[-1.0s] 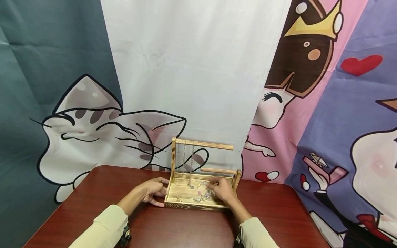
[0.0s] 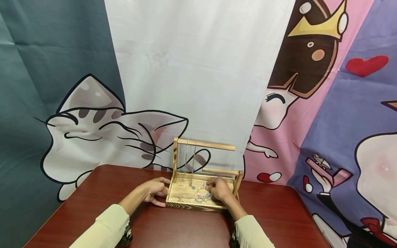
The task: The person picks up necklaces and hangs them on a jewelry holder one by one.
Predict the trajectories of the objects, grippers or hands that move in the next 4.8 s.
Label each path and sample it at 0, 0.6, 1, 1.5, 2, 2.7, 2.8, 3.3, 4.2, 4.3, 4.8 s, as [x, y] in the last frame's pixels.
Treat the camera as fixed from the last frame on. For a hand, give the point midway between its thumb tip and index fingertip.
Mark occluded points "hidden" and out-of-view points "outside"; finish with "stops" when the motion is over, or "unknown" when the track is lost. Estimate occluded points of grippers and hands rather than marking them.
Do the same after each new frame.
pastel beaded necklace: [204, 195] [206, 194] [208, 191] [209, 189] [209, 186] [210, 183] [211, 181] [214, 174] [217, 163] [218, 161] [221, 153]
right hand: [205, 187] [208, 185] [210, 184] [211, 182] [212, 179] [212, 174] [213, 174] [216, 167] [219, 155] [219, 153] [223, 145]

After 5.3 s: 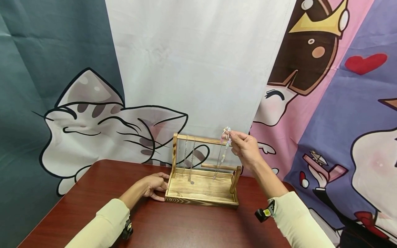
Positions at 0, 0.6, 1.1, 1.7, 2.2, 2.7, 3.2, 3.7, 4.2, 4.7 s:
pastel beaded necklace: [225, 142] [234, 129] [243, 127] [240, 133] [232, 136] [224, 140] [215, 143] [206, 146] [205, 151] [205, 151]
right hand: [228, 134] [238, 118] [247, 115] [244, 122] [234, 127] [226, 130] [216, 133] [207, 136] [205, 143] [205, 149]

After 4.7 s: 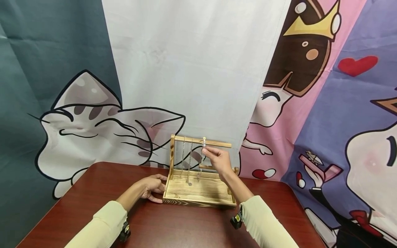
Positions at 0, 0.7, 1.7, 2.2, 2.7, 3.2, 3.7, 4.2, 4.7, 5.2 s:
thin metal chain necklace: [177, 196] [177, 196] [177, 196] [177, 196] hidden hidden hidden [190, 197] [198, 197] [198, 195]
right hand: [203, 150] [209, 151] [187, 178] [177, 196] [172, 203] [172, 203] [177, 204] [192, 201] [198, 197] [202, 192]

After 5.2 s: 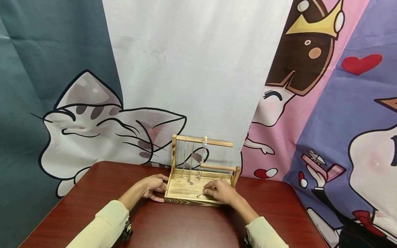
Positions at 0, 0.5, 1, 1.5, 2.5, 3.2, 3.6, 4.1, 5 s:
right hand: [204, 191] [206, 189] [203, 191] [204, 191] [206, 186] [207, 182] [207, 182] [207, 181] [208, 193]

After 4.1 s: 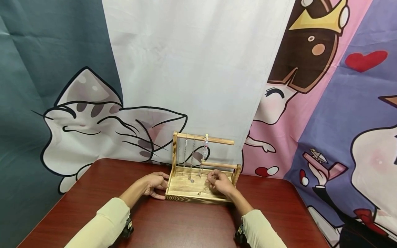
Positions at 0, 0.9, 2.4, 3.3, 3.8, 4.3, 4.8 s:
right hand: [207, 179] [209, 191] [210, 192] [207, 187] [210, 191] [213, 192] [218, 191]

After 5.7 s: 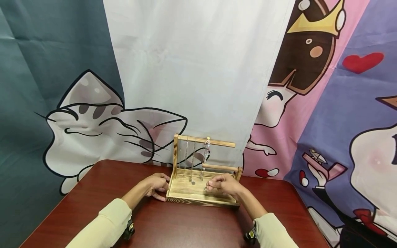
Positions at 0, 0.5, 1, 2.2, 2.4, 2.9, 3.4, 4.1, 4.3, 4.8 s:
thin metal chain necklace: [207, 189] [207, 179] [211, 169] [230, 152] [232, 152] [236, 155] [233, 155] [223, 152] [220, 152] [214, 153]
right hand: [208, 187] [209, 174] [215, 159] [232, 139] [234, 139] [237, 142] [235, 142] [225, 141] [222, 141] [215, 141]

